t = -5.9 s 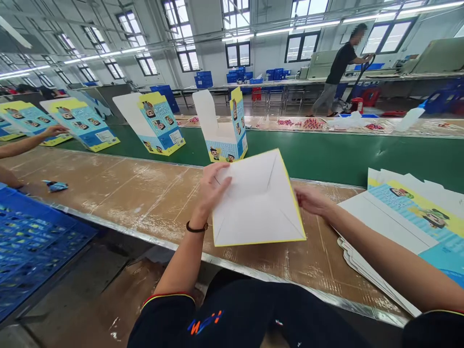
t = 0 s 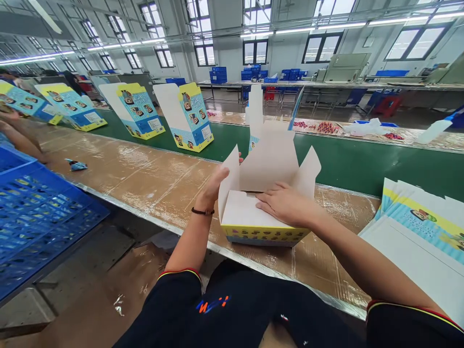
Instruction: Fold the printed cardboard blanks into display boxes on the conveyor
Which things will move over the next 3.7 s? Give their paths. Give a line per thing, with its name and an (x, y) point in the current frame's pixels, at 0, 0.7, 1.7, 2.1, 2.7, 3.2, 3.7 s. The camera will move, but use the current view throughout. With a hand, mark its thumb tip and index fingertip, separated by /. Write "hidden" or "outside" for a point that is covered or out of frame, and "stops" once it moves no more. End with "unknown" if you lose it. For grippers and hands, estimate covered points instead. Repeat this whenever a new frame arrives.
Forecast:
blue and yellow printed cardboard box: (267, 198) (266, 200) (261, 207) (262, 207) (272, 199) (328, 152) (325, 154)
left hand: (227, 164)/(242, 158) (245, 180)/(242, 158) (254, 199)/(258, 170) (258, 186)/(257, 171) (220, 176)/(219, 164) (248, 211)/(250, 204) (245, 209)/(246, 204)
right hand: (255, 201)/(256, 203) (330, 159)/(317, 144) (269, 194)/(266, 169) (292, 163)/(286, 163) (298, 162)/(301, 153) (328, 150)/(320, 147) (339, 164)/(344, 156)

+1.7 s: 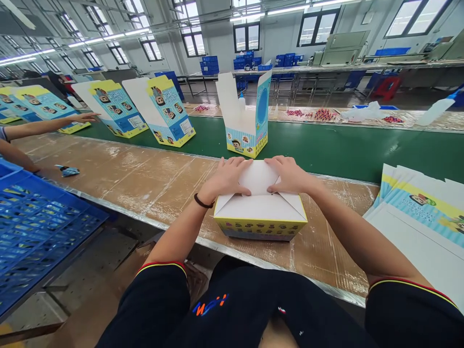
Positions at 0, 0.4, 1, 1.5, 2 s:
blue and yellow printed cardboard box: (260, 201) (259, 201) (269, 193) (325, 141) (323, 143)
left hand: (250, 195)/(253, 164) (253, 181)/(252, 165) (213, 173)/(212, 160) (246, 206)/(249, 199) (243, 204)/(245, 199)
right hand: (266, 188)/(262, 162) (288, 155)/(282, 155) (293, 154)/(296, 144) (326, 139)/(317, 136) (337, 153)/(342, 144)

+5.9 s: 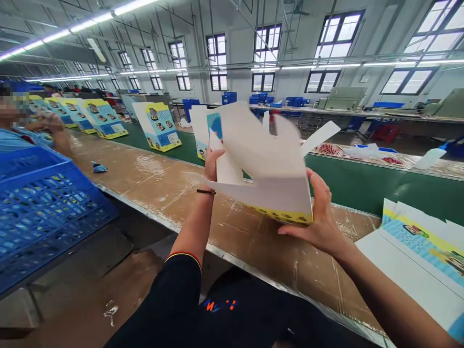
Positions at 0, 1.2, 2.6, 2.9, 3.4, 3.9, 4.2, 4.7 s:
blue and yellow printed cardboard box: (265, 174) (298, 204) (291, 204) (289, 200) (282, 197) (278, 204) (275, 203) (275, 210)
left hand: (224, 145)/(227, 133) (280, 188)/(271, 182) (267, 184)/(259, 173) (258, 175)/(259, 174) (261, 187)/(252, 177) (253, 184)/(247, 175) (251, 183)/(251, 167) (262, 191)/(260, 183)
right hand: (275, 223)/(310, 174) (272, 212)/(277, 220) (255, 222)/(245, 212) (253, 222)/(238, 193) (246, 222)/(247, 216) (330, 158)/(329, 148) (283, 186)/(284, 161) (278, 190)/(274, 182)

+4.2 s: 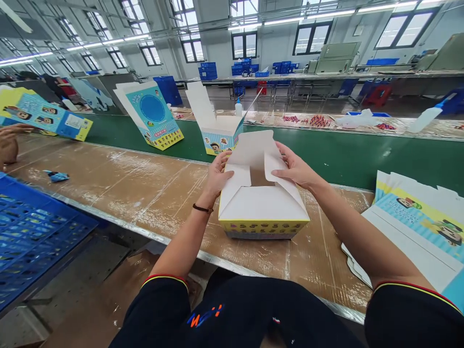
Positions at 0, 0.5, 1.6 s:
blue and yellow printed cardboard box: (262, 193) (263, 200) (250, 206)
left hand: (233, 174)/(232, 155) (247, 182)/(244, 172) (219, 182)/(220, 167)
right hand: (269, 174)/(270, 143) (265, 178)/(260, 168) (285, 178)/(286, 182)

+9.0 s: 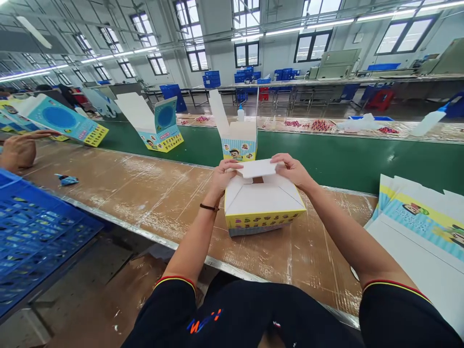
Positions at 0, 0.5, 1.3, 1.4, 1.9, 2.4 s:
blue and yellow printed cardboard box: (262, 196) (264, 199) (261, 203) (272, 197) (316, 150) (321, 153)
left hand: (237, 172)/(240, 167) (249, 190)/(245, 165) (228, 174)/(219, 153) (223, 171)/(210, 153) (244, 208)/(245, 199) (241, 208)/(241, 198)
right hand: (273, 171)/(267, 164) (264, 181)/(262, 160) (281, 183)/(284, 182) (296, 166)/(301, 162) (309, 149)/(304, 149) (345, 140)/(376, 130)

